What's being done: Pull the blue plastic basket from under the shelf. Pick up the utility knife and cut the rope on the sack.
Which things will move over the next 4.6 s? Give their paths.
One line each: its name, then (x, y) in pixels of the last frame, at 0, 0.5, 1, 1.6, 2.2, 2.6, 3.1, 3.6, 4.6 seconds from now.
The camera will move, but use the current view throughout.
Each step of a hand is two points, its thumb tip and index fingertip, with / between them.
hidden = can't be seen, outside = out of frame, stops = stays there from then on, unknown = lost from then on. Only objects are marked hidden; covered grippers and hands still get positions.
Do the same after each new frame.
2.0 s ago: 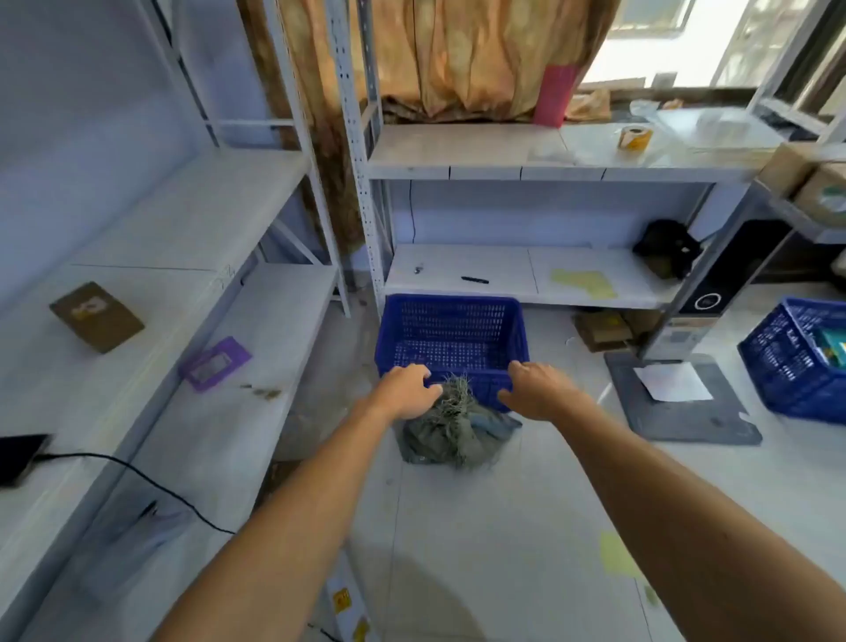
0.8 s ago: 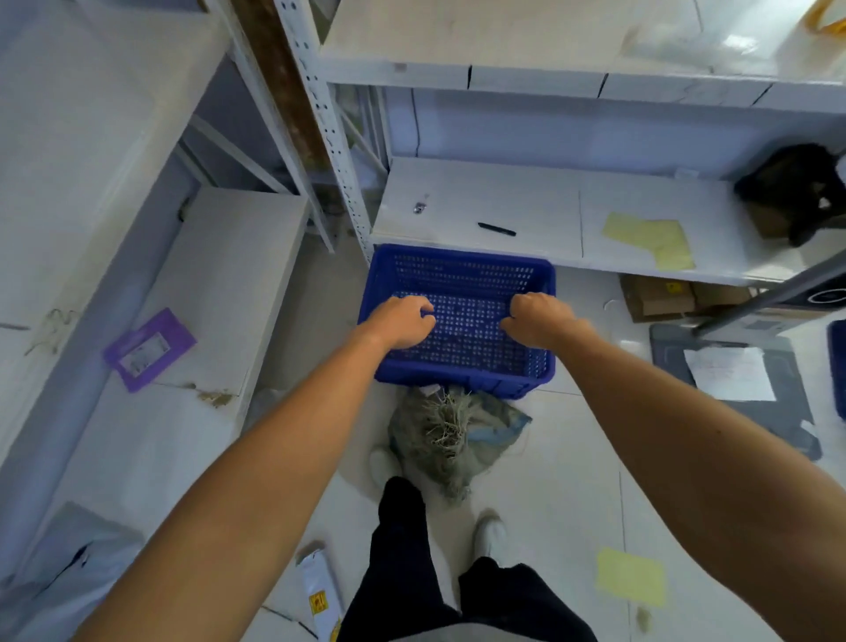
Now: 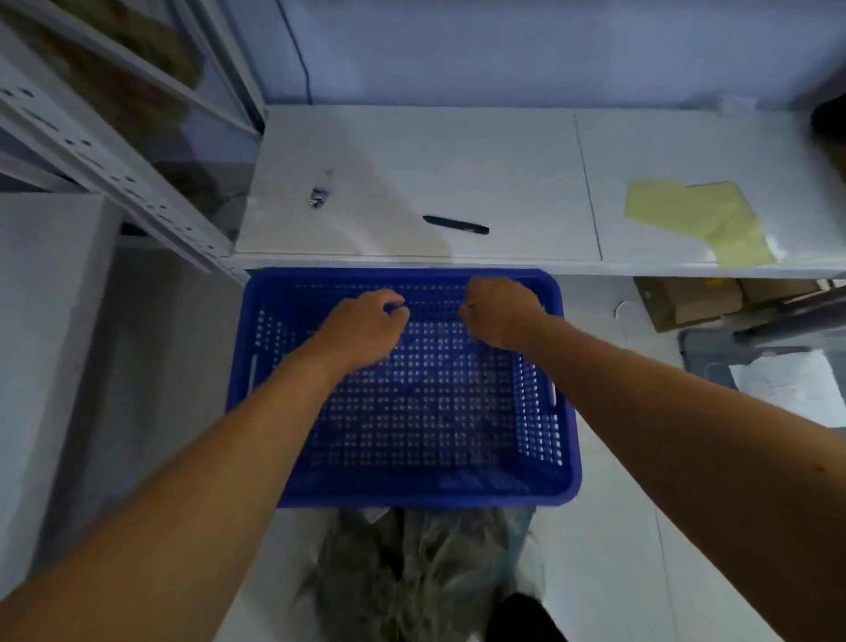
black utility knife: (456, 224) (454, 228) (463, 230) (562, 251) hidden hidden hidden hidden outside
left hand: (406, 306)/(404, 298) (433, 260)/(431, 255) (431, 263)/(430, 266) (514, 282)/(513, 315) unknown
right hand: (463, 304)/(474, 307) (481, 234)/(478, 214) (482, 245)/(488, 241) (608, 287)/(604, 303) unknown

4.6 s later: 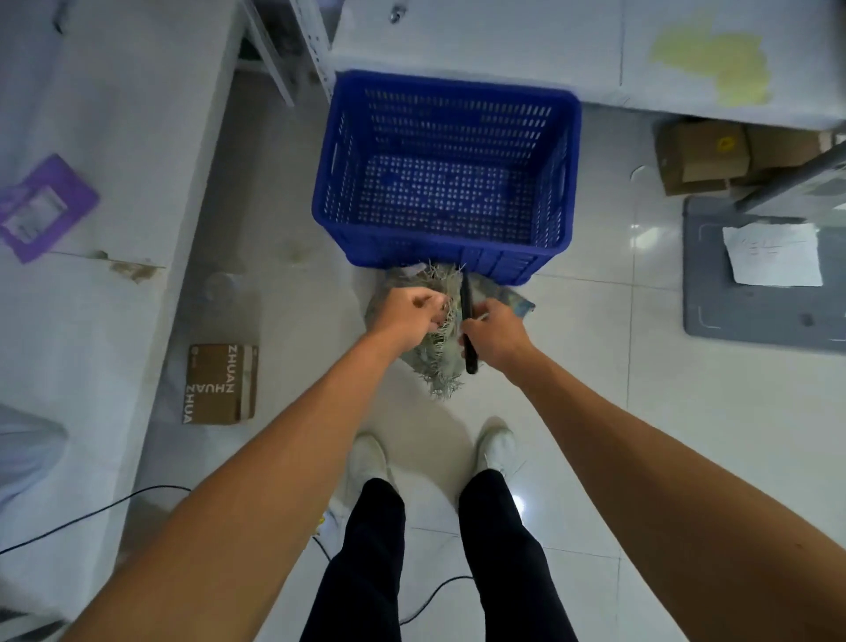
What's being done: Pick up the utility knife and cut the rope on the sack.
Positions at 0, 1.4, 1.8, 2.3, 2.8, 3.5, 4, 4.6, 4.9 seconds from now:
black utility knife: (468, 324) (504, 303) (553, 237) (562, 91) outside outside outside outside outside
gray-green woven sack: (443, 324) (447, 361) (453, 349) (464, 252) (375, 191) (411, 233) (402, 269) (419, 200) (406, 166)
left hand: (438, 296)/(448, 298) (440, 289)/(445, 291) (456, 205)/(479, 212) outside/(478, 10) outside outside/(392, 53) (440, 8)/(442, 101) (446, 7)/(439, 28) (438, 40)/(420, 5)
right hand: (466, 323)/(465, 321) (508, 294)/(500, 307) (523, 252)/(534, 293) (530, 95)/(553, 114) outside outside (420, 38)/(439, 14) outside outside

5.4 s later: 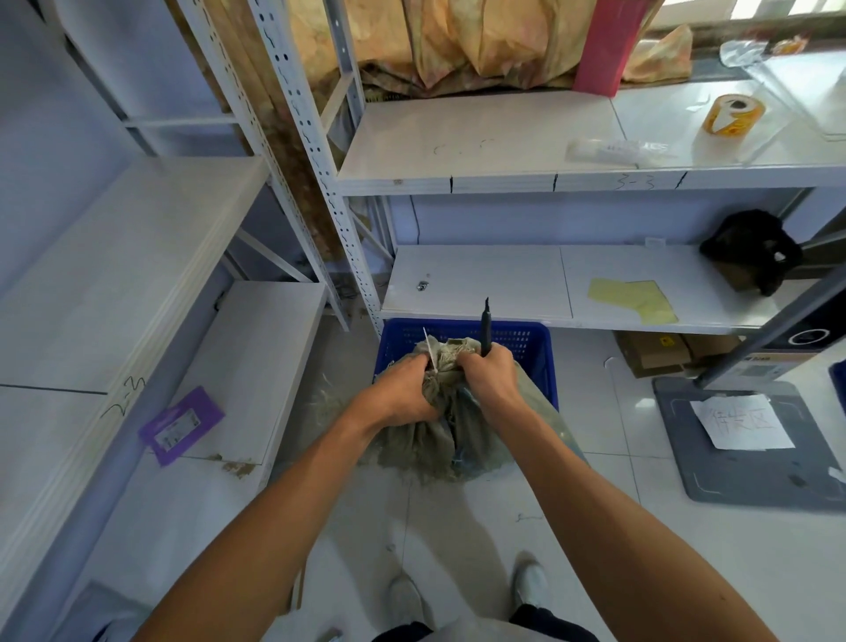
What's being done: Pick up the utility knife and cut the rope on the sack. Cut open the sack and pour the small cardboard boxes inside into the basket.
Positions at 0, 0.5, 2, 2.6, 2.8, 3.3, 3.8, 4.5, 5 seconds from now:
black utility knife: (485, 332) (503, 344) (490, 348) (507, 327) (500, 320) (477, 359) (450, 357) (451, 366) (450, 365)
gray-green woven sack: (456, 421) (466, 423) (448, 426) (439, 427) (454, 415) (443, 418) (433, 408) (436, 418) (432, 424)
white zip tie: (431, 351) (442, 353) hidden (478, 361) (462, 346) (449, 339) (452, 342) (456, 353) (462, 347)
left hand: (451, 414)/(443, 368) (471, 407)/(431, 363) (446, 387)/(447, 378) (471, 368)/(474, 385) (466, 348)/(463, 358) (440, 348)/(448, 355) (440, 353)/(452, 355) (440, 360)/(448, 361) (441, 362)/(449, 371)
right hand: (460, 358)/(462, 360) (481, 364)/(478, 362) (461, 368)/(465, 377) (474, 347)/(475, 352) (492, 320)/(488, 360) (475, 363)/(471, 368) (460, 354)/(458, 369) (460, 361)/(463, 392) (460, 363)/(458, 387)

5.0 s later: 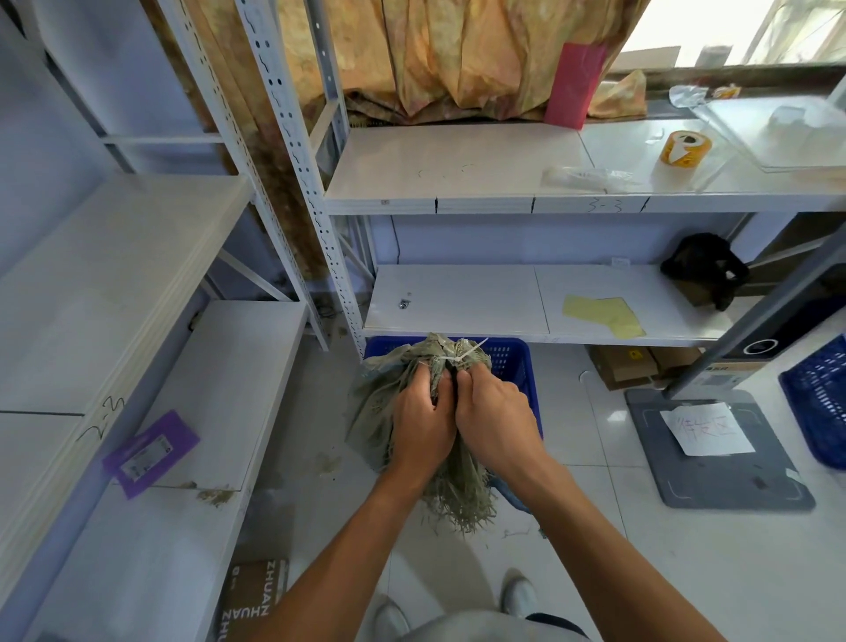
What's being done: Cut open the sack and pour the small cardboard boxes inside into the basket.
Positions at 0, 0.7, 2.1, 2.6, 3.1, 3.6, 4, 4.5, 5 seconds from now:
black utility knife: (453, 372) (459, 374) (468, 361) (463, 359) (457, 357) (466, 364) (457, 370) (482, 358) (504, 347)
gray-green woven sack: (436, 430) (434, 431) (466, 455) (467, 454) (461, 459) (443, 451) (429, 458) (452, 473) (407, 461)
white zip tie: (463, 355) (464, 356) (473, 341) (481, 338) (464, 338) (460, 351) (472, 354) (450, 377) (431, 397)
left hand: (444, 369)/(451, 378) (446, 367)/(451, 377) (452, 364)/(473, 366) (456, 358)/(474, 352) (443, 363)/(459, 360) (444, 366)/(445, 363) (425, 368)/(419, 381) (438, 371)/(443, 388) (401, 393)/(406, 413)
right hand: (463, 369)/(461, 393) (462, 369)/(461, 387) (475, 360)/(472, 368) (476, 345)/(493, 380) (463, 357)/(456, 365) (473, 359)/(485, 395) (446, 370)/(459, 378) (475, 362)/(471, 364) (503, 346)/(522, 358)

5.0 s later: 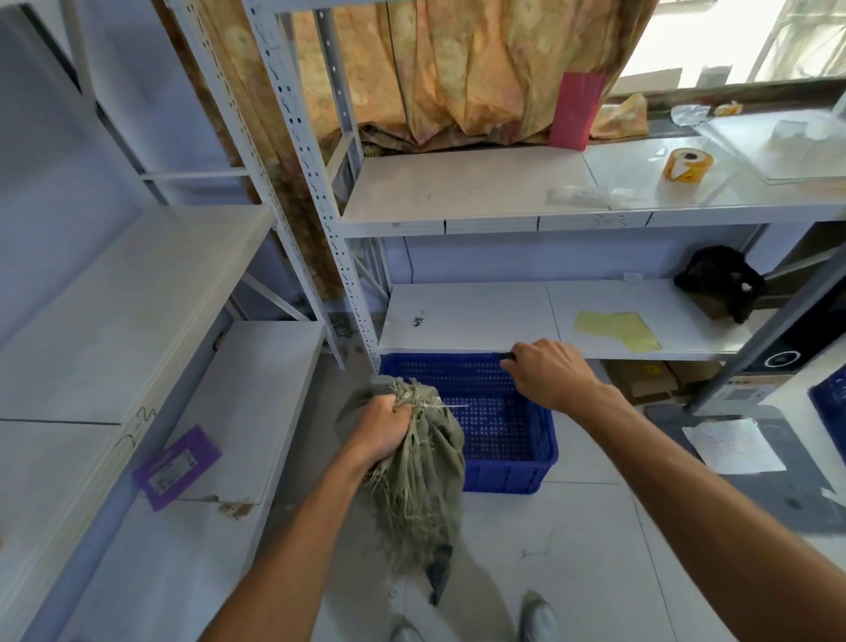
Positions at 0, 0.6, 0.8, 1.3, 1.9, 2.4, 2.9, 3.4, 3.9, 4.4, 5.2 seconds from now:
black utility knife: (508, 356) (465, 337) (462, 333) (484, 324) (467, 334) (458, 358) (484, 384) (472, 377) (444, 333) (444, 349) (473, 324)
gray-green woven sack: (416, 466) (437, 455) (456, 441) (447, 430) (459, 423) (447, 450) (408, 458) (407, 439) (423, 457) (433, 449) (465, 439)
white zip tie: (439, 405) (445, 370) (451, 352) (451, 348) (450, 344) (456, 373) (461, 400) hidden hidden hidden hidden
left hand: (410, 401)/(415, 420) (429, 361)/(422, 374) (441, 357)/(436, 358) (450, 340)/(446, 356) (439, 343)/(433, 351) (437, 356)/(431, 372) (415, 388)/(408, 395) (402, 364)/(394, 384) (427, 368)/(409, 379) (421, 379)/(424, 374) (413, 307)/(399, 296)
right hand: (506, 354)/(525, 366) (473, 338)/(471, 361) (471, 343)/(464, 352) (495, 337)/(483, 336) (460, 347)/(458, 335) (459, 366)/(468, 379) (488, 395)/(491, 402) (479, 391)/(483, 394) (440, 351)/(428, 328) (432, 374)/(432, 368) (459, 337)/(456, 344)

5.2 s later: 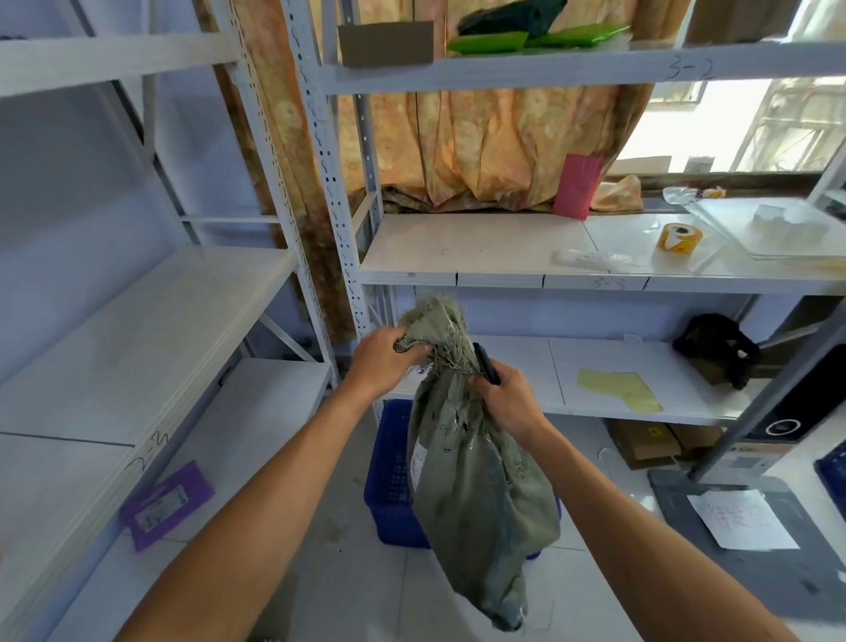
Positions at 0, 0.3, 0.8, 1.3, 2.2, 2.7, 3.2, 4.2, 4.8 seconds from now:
black utility knife: (486, 365) (499, 365) (514, 365) (545, 341) (527, 307) (487, 315) (481, 308) (498, 382) (507, 383)
gray-green woven sack: (476, 477) (489, 468) (499, 464) (551, 440) (520, 391) (473, 369) (477, 373) (456, 310) (446, 304)
left hand: (433, 346)/(418, 337) (455, 324)/(442, 315) (487, 318)/(476, 317) (517, 291)/(507, 301) (474, 268)/(456, 287) (456, 285)/(447, 298) (466, 290)/(446, 294) (447, 191)/(436, 208) (433, 185)/(422, 199)
right hand: (473, 377)/(470, 384) (487, 378)/(486, 386) (502, 377)/(495, 381) (531, 359)/(540, 366) (512, 313)/(522, 318) (475, 323)/(478, 326) (471, 317)/(468, 320) (477, 387)/(498, 381) (504, 390)/(524, 368)

